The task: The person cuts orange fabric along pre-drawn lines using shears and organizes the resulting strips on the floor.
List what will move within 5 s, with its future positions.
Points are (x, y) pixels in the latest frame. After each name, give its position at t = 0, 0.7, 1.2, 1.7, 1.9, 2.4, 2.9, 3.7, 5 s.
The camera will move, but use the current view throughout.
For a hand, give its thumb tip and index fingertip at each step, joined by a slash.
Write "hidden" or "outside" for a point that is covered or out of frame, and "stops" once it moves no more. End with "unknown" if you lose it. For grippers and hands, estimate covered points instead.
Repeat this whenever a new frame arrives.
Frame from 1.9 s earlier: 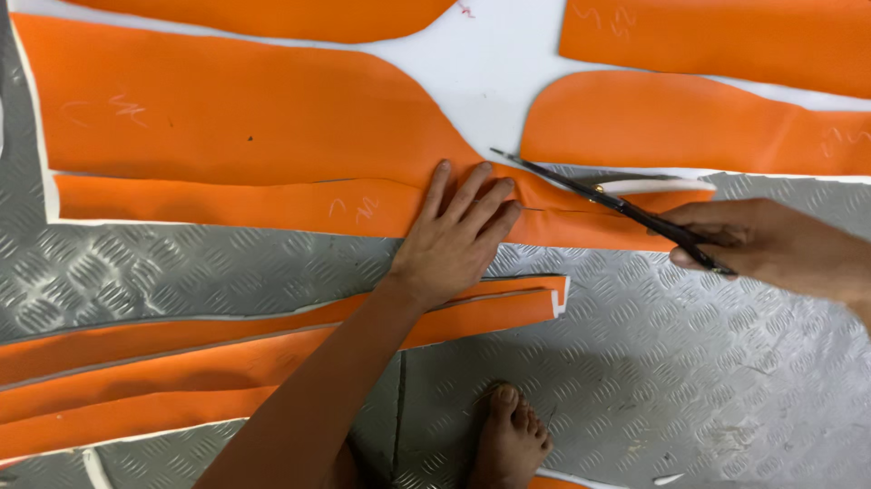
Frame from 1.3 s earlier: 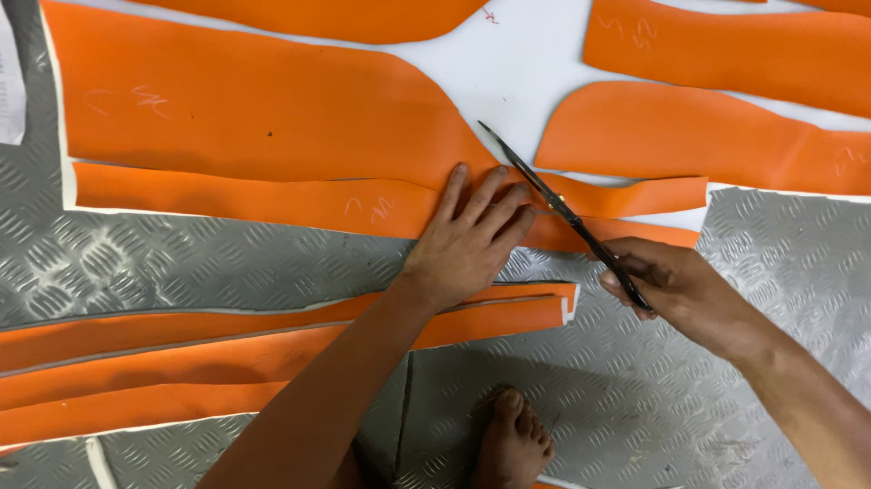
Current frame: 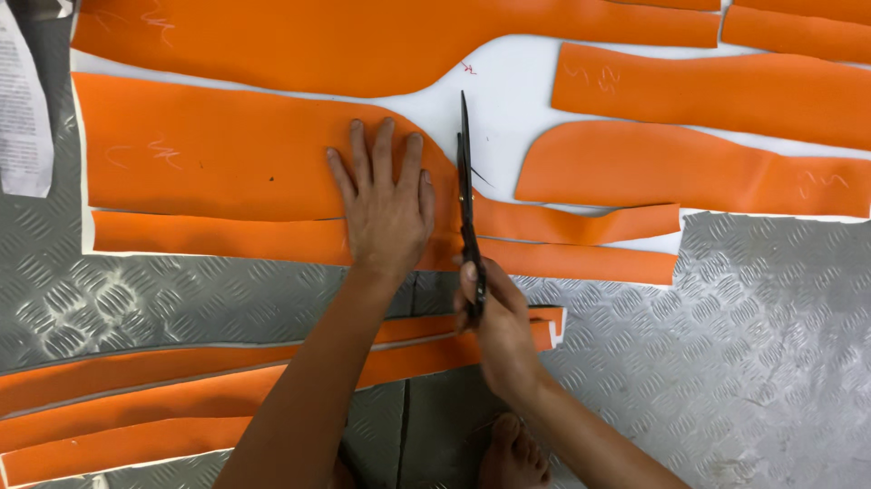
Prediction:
black tailor's shears: (467, 217) (508, 200) (539, 148) (567, 142) (550, 142) (520, 135) (489, 123) (433, 108) (296, 69)
left hand: (426, 178)/(412, 138) (431, 182)/(416, 138) (427, 193)/(416, 150) (419, 188)/(412, 150) (420, 185)/(412, 149) (421, 188)/(412, 150) (420, 183)/(412, 148) (434, 186)/(428, 148) (435, 192)/(425, 146)
right hand: (470, 265)/(452, 268) (513, 291)/(506, 240) (517, 375)/(526, 335) (494, 398)/(506, 367) (499, 397)/(509, 368) (582, 192)/(564, 182) (566, 145)/(536, 142) (493, 140)/(494, 136) (363, 100)/(372, 111)

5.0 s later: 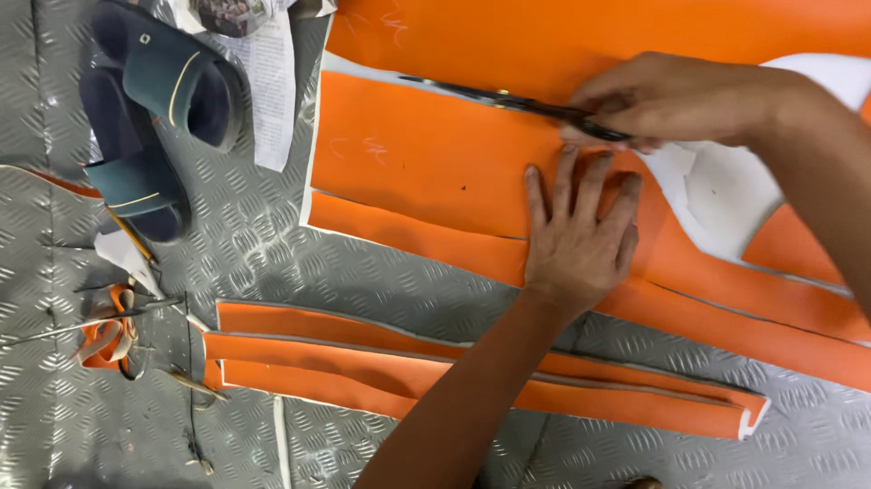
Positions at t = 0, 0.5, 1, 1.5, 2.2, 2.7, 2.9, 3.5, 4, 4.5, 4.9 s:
black tailor's shears: (517, 103) (462, 98) (400, 96) (307, 106) (229, 84) (184, 50) (165, 36) (870, 373) outside outside outside
wide curved orange fabric panel: (493, 174) (493, 174) (493, 174) (493, 174) (493, 174) (493, 174) (493, 174) (493, 174) (518, 181) (502, 192) (506, 217)
narrow orange fabric strip: (514, 261) (514, 261) (514, 261) (514, 261) (514, 261) (514, 261) (514, 261) (514, 261) (546, 275) (522, 289) (524, 308)
left hand: (629, 230)/(629, 181) (624, 232)/(625, 187) (622, 234)/(622, 183) (625, 236)/(607, 173) (610, 237)/(604, 187) (651, 226)/(640, 192) (662, 232)/(642, 182) (610, 211)/(600, 179) (665, 247)/(668, 195) (645, 287)/(643, 229) (639, 351)/(650, 306)
right hand: (579, 135)/(580, 144) (494, 136)/(522, 139) (425, 133)/(464, 139) (337, 119)/(373, 148) (249, 41)/(290, 81) (239, 66)/(268, 100) (250, 80)/(272, 110) (785, 329)/(739, 306) outside/(719, 462) outside outside

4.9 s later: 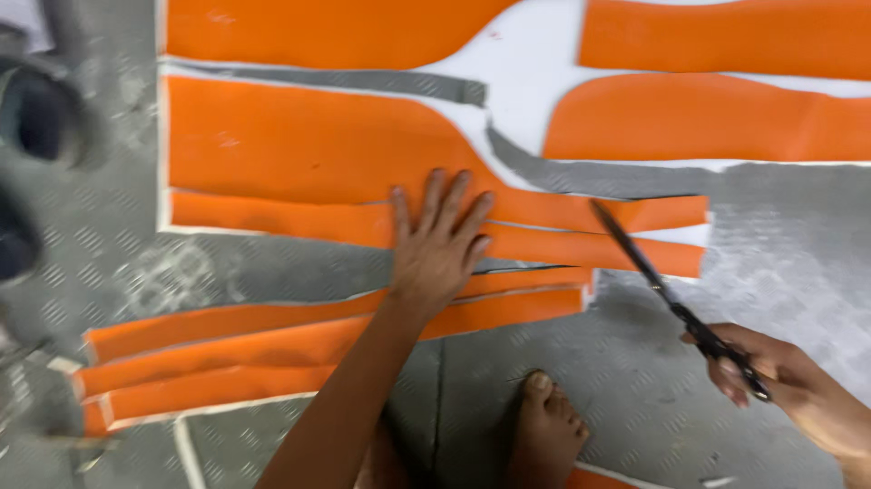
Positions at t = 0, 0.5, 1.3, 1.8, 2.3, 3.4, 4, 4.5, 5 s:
black tailor's shears: (676, 307) (779, 263) outside outside outside outside outside outside outside
wide curved orange fabric panel: (357, 152) (361, 159) (379, 146) (370, 156) (367, 149) (362, 149) (385, 175) stops
narrow orange fabric strip: (384, 225) (393, 235) (449, 226) (419, 230) (399, 223) (422, 226) (469, 252) stops
left hand: (489, 239)/(487, 197) (483, 260)/(486, 226) (634, 282)/(646, 230) (502, 184)/(489, 140) (494, 170)/(474, 122) (527, 212)/(521, 165) (635, 325)/(640, 284) (617, 282)/(631, 257) (615, 288)/(638, 263)
right hand: (733, 387)/(699, 344) (797, 319)/(758, 312) (811, 341)/(870, 317) (679, 233)/(691, 205) (724, 233)/(744, 227) (799, 246)/(810, 237) (815, 346)/(853, 321) outside outside

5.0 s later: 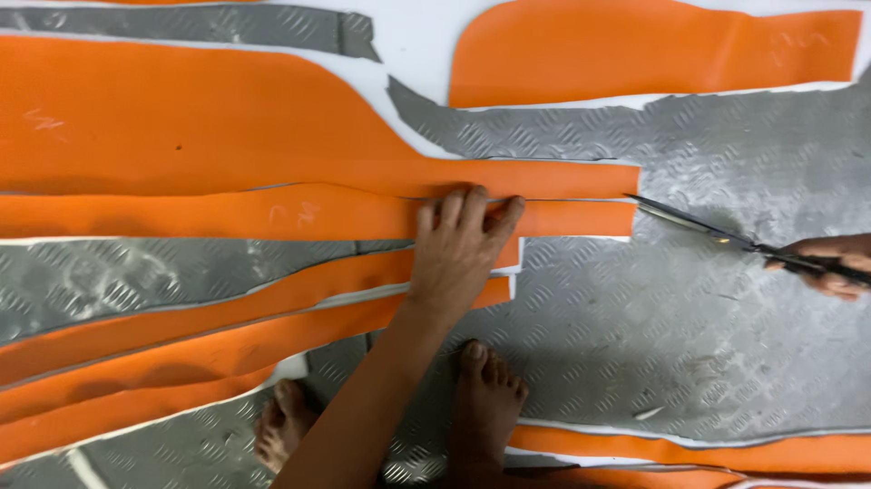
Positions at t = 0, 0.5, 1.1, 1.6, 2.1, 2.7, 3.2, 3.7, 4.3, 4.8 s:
black tailor's shears: (749, 244) (739, 208) (689, 200) (629, 192) (611, 198) (525, 218) (417, 250) (282, 283) (207, 282) (136, 303)
left hand: (493, 228)/(513, 199) (493, 224)/(514, 191) (488, 221)/(508, 188) (486, 218)/(501, 186) (481, 210)/(463, 167) (464, 202)/(441, 156) (351, 193)/(296, 155) (334, 194)/(287, 158) (324, 201)/(265, 164) (326, 198)/(282, 171)
right hand: (800, 270)/(740, 269) (817, 206)/(766, 225) (779, 233)/(743, 215) (720, 231)/(699, 211) (699, 238)/(679, 211) (660, 213)/(644, 193) (617, 222)/(597, 199) (572, 222)/(555, 199) (545, 208)/(516, 188) (570, 205)/(544, 198)

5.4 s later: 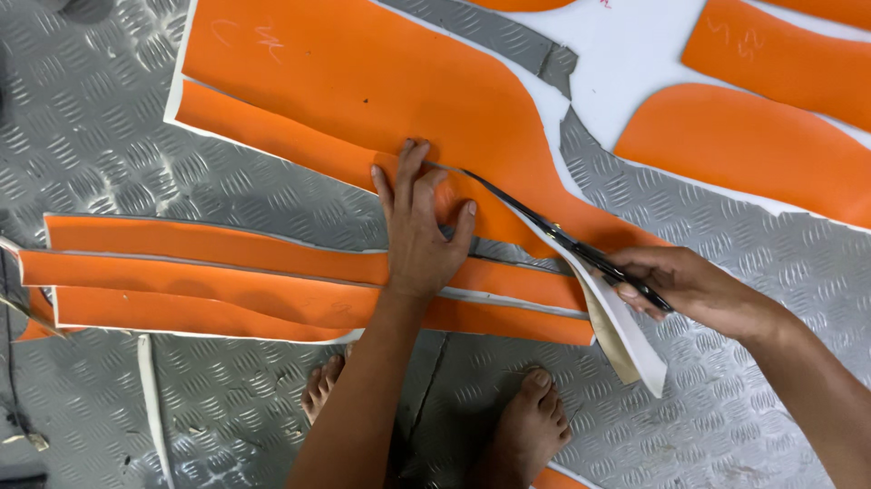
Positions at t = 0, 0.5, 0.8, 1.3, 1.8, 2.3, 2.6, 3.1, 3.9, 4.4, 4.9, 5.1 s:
black tailor's shears: (568, 240) (569, 232) (552, 214) (512, 198) (476, 191) (435, 184) (396, 181) (366, 181) (324, 182) (301, 177) (254, 169) (258, 168)
left hand: (468, 207)/(446, 171) (389, 184)/(352, 154) (345, 177)/(279, 152) (339, 179)/(270, 153) (334, 179)/(270, 155) (329, 176)/(262, 152) (323, 174)/(258, 152) (324, 174)/(257, 151) (324, 179)/(255, 154) (322, 178)/(252, 155) (317, 179)/(241, 156) (319, 179)/(241, 158)
right hand: (620, 286)/(598, 280) (616, 273)/(602, 251) (603, 259)/(588, 241) (561, 240)/(560, 219) (541, 225)/(536, 203) (493, 220)/(500, 206) (456, 218)/(470, 205) (427, 220)/(442, 208) (391, 216)/(406, 210) (376, 206)/(396, 209) (334, 193)/(368, 203) (338, 193)/(361, 201)

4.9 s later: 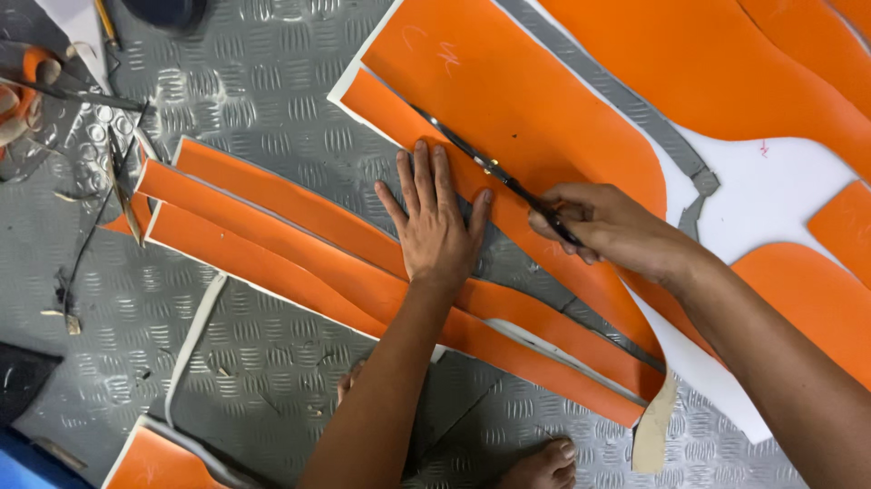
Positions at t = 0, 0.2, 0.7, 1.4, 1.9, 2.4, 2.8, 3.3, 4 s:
black tailor's shears: (501, 174) (500, 173) (478, 150) (425, 112) (670, 197) outside outside stops
narrow orange fabric strip: (551, 254) (551, 254) (551, 254) (551, 254) (549, 235) (675, 359) (675, 359) (593, 318) (557, 307)
right hand: (529, 218)/(540, 237) (529, 219)/(531, 232) (505, 198)/(511, 215) (448, 156)/(458, 168) (666, 255)/(656, 240) outside (704, 486)/(761, 475) (677, 426)/(696, 401) (640, 432)/(685, 405)

